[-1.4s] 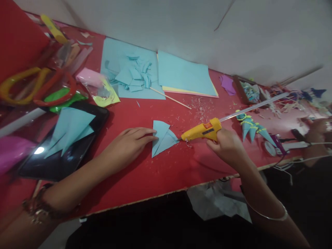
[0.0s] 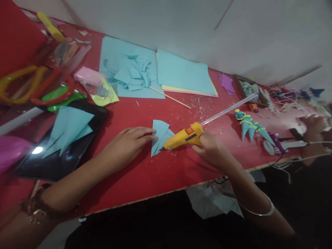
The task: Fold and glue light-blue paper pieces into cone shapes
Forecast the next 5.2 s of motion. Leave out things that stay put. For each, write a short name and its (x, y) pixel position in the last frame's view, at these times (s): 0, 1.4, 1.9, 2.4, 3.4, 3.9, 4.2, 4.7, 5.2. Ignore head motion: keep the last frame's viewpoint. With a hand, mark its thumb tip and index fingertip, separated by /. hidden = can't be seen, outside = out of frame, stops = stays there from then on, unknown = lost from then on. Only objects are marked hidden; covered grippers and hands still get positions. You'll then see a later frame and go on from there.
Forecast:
yellow hot glue gun: (187, 136) (202, 130) (190, 135) (204, 130) (224, 117) stops
folded light-blue paper cone: (161, 137) (161, 137) (161, 137) (161, 137) (161, 136) (160, 138) (163, 139) (160, 126) (162, 129)
left hand: (144, 142)/(156, 138) (145, 142)/(156, 139) (145, 142)/(155, 139) (144, 141)/(156, 139) (145, 141)/(153, 130) (155, 130)/(153, 123) (155, 126)/(150, 126) (149, 111)/(143, 107) (156, 119)/(151, 114)
right hand: (195, 142)/(192, 141) (211, 139)/(211, 142) (200, 141)/(195, 141) (211, 139)/(211, 141) (217, 124)/(217, 123) unknown

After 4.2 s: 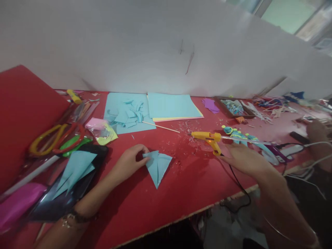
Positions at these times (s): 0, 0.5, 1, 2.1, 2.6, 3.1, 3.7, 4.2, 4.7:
folded light-blue paper cone: (157, 166) (152, 155) (153, 157) (161, 147) stops
left hand: (149, 156)/(145, 156) (140, 145)/(136, 142) (147, 150)/(144, 145) (151, 151)/(150, 157) (146, 148)/(145, 157) (142, 146)/(145, 156) (142, 147)/(140, 153) (143, 147)/(141, 152) (142, 147)/(138, 151)

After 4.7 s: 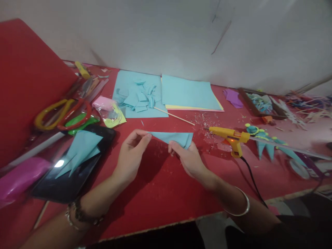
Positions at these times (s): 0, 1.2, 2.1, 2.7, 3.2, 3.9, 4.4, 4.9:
folded light-blue paper cone: (175, 138) (172, 140) (165, 142) (162, 160) (161, 161) (161, 170) (161, 171) (161, 173)
left hand: (152, 136)/(147, 139) (165, 144)/(161, 151) (158, 142)/(151, 150) (160, 146)/(156, 156) (160, 145)/(156, 150) (162, 148)/(157, 153) (161, 149)/(157, 153) (157, 148)/(149, 159)
right hand: (170, 142)/(172, 151) (165, 146)/(167, 149) (178, 135)/(175, 146) (162, 157)/(172, 164) (162, 158)/(171, 165) (164, 156)/(166, 165) (164, 158)/(169, 167) (163, 161)/(168, 169)

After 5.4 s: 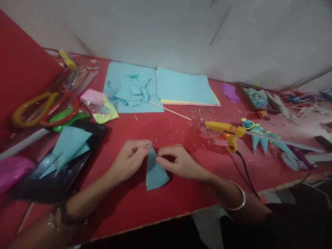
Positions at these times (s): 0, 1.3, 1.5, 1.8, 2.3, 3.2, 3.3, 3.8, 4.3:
folded light-blue paper cone: (155, 171) (158, 172) (159, 173) (160, 173) (160, 170) (161, 170) (161, 170) (160, 167) (160, 164)
left hand: (148, 145)/(137, 156) (146, 143)/(150, 146) (147, 144)/(150, 146) (146, 145)/(147, 149) (153, 146)/(154, 150) (153, 143)/(151, 153) (151, 140)/(150, 151) (149, 137)/(152, 140) (147, 136)/(145, 142)
right hand: (157, 159)/(166, 167) (158, 161)/(164, 167) (159, 160)/(164, 166) (158, 162)/(164, 167) (160, 158)/(166, 164) (160, 158)/(165, 164) (160, 157)/(165, 164) (160, 154)/(165, 161) (161, 151)/(167, 157)

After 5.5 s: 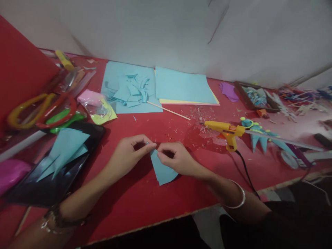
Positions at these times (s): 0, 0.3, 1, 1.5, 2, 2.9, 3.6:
folded light-blue paper cone: (162, 168) (162, 168) (162, 165) (161, 164) (161, 166) (156, 149) (153, 152)
left hand: (155, 144)/(152, 151) (154, 141)/(150, 151) (141, 132)/(145, 136) (140, 131)/(142, 143) (156, 149)/(155, 140) (139, 130)/(136, 150) (137, 127)/(135, 155)
right hand: (159, 155)/(167, 161) (158, 155)/(163, 161) (160, 152)/(164, 159) (161, 151)/(165, 157) (160, 153)/(164, 158) (158, 145)/(162, 152) (156, 146)/(160, 153)

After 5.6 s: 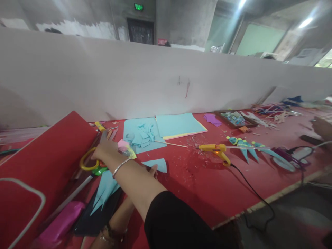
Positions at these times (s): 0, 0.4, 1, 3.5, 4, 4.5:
folded light-blue paper cone: (157, 165) (152, 161) (144, 153) (147, 182) (159, 184) (148, 183)
scissors with red and yellow handles: hidden (103, 131) (176, 139) (179, 164) stops
left hand: (158, 165)/(156, 175) (157, 162)/(157, 162) (146, 154)/(144, 165) unknown

